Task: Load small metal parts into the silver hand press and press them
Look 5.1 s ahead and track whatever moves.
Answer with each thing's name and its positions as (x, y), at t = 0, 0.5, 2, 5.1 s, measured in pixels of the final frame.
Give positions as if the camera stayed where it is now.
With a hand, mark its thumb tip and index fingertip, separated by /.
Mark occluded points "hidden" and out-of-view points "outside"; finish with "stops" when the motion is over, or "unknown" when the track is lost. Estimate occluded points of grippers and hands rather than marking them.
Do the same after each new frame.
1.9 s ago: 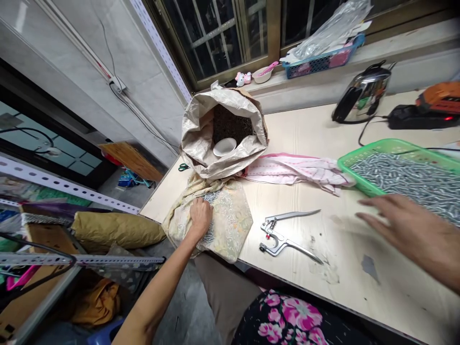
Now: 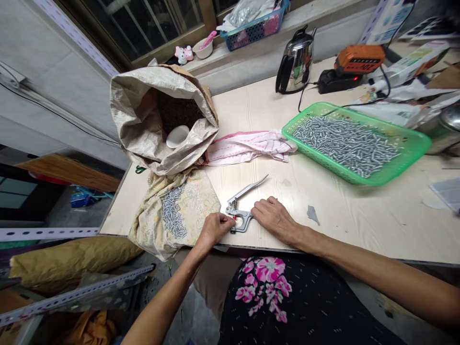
silver hand press pliers: (241, 212) (244, 212) (259, 208) hidden
left hand: (234, 221)/(232, 227) (235, 222)/(232, 229) (260, 214)/(259, 209) (232, 227)/(231, 219)
right hand: (257, 210)/(256, 217) (260, 223)/(247, 191) (268, 208)/(268, 209) unknown

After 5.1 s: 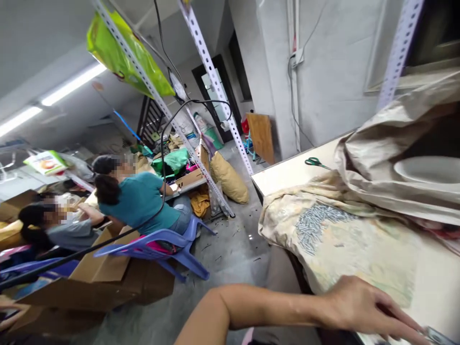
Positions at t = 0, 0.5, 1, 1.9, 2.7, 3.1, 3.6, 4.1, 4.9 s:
small metal pin: hidden hidden hidden (405, 336) (405, 343) outside hidden hidden hidden

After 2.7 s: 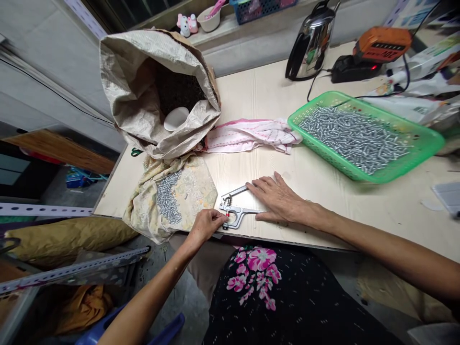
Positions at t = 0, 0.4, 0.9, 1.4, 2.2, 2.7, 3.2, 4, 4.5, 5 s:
silver hand press pliers: (238, 209) (239, 208) (253, 203) (251, 204) (239, 207) (238, 211) stops
small metal pin: (226, 220) (226, 219) hidden hidden hidden (259, 146) hidden hidden hidden hidden
small metal pin: hidden hidden hidden hidden hidden hidden (195, 192) (180, 199) (180, 207) (181, 203)
left hand: (228, 217)/(225, 223) (230, 211)/(227, 213) (253, 211)/(256, 198) (255, 212)/(256, 197) (262, 253)/(266, 244) (186, 197)/(187, 200) (196, 192)/(197, 191) (180, 198)/(185, 198) (187, 207)/(186, 212) (181, 202)/(183, 206)
right hand: (255, 216)/(246, 187) (257, 213)/(245, 191) (261, 210)/(261, 200) (262, 211)/(262, 197) (229, 220)/(234, 221) (266, 150)/(260, 150) (232, 186)/(222, 181) (184, 197)/(183, 199) (176, 208)/(187, 208) (177, 197)/(186, 204)

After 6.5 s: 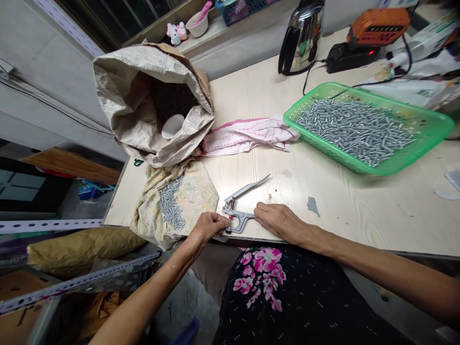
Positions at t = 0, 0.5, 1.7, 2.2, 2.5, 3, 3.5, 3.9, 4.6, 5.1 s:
silver hand press pliers: (241, 213) (240, 213) (240, 214) (240, 214) (249, 209) (255, 202) (236, 197) (232, 201) (231, 196) (234, 200)
small metal pin: (230, 224) (230, 225) (229, 227) (229, 226) hidden hidden hidden (223, 212) (228, 173) (232, 128)
left hand: (235, 222)/(227, 227) (233, 223)/(227, 228) (234, 226)/(229, 230) (232, 223)/(228, 224) (250, 223)/(254, 199) (258, 207)/(257, 203) (258, 208)/(260, 193) (273, 225)/(272, 209) (192, 207)/(195, 206) (199, 211)/(201, 208)
right hand: (257, 215)/(259, 222) (260, 215)/(262, 224) (257, 224)/(248, 188) (256, 217)/(248, 196) (262, 225)/(254, 197) (263, 204)/(264, 204) (260, 195)/(261, 186) (247, 177)/(248, 176) (222, 213)/(228, 214) (245, 136)/(239, 139)

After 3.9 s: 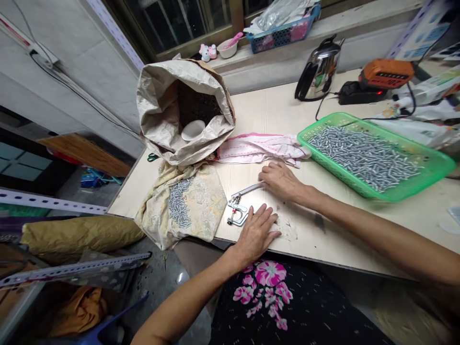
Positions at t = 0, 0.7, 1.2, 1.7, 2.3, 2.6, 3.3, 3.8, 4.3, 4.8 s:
silver hand press pliers: (240, 206) (240, 201) (243, 205) (243, 208) (243, 207) (243, 207) (243, 210) (242, 208) (251, 205) (257, 207)
small metal pin: (231, 216) (244, 177) (257, 137) hidden hidden hidden hidden hidden hidden hidden
small metal pin: hidden hidden (210, 206) (229, 211) (232, 215) (233, 214) (232, 220) (231, 220) hidden hidden
left hand: (280, 235)/(280, 219) (199, 207)/(202, 207) (209, 210)/(210, 208) (230, 209)/(228, 214) (234, 213)/(228, 218) (233, 212)/(229, 218) (236, 218)/(230, 222) (238, 218)/(228, 224) (250, 213)/(251, 199) (260, 211)/(259, 209)
right hand: (258, 185)/(259, 185) (229, 216)/(235, 218) (268, 145)/(260, 148) (261, 221)/(262, 212) (261, 212)/(262, 217) (263, 212)/(263, 218) (259, 218)/(261, 211) (260, 216)/(256, 188) (262, 216)/(261, 199) (264, 207)/(265, 209)

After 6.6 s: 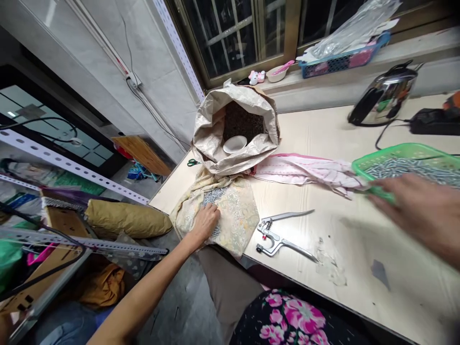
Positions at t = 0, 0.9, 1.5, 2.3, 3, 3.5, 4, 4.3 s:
silver hand press pliers: (279, 238) (273, 235) (273, 239) (274, 238) (290, 236) (273, 235) (275, 229) (275, 229)
left hand: (218, 215)/(219, 220) (262, 242)/(261, 246) (267, 249)/(260, 253) (273, 243)/(271, 236) (290, 238)/(293, 238) (314, 274)/(320, 257) (313, 296)/(312, 284) (225, 223)/(227, 222)

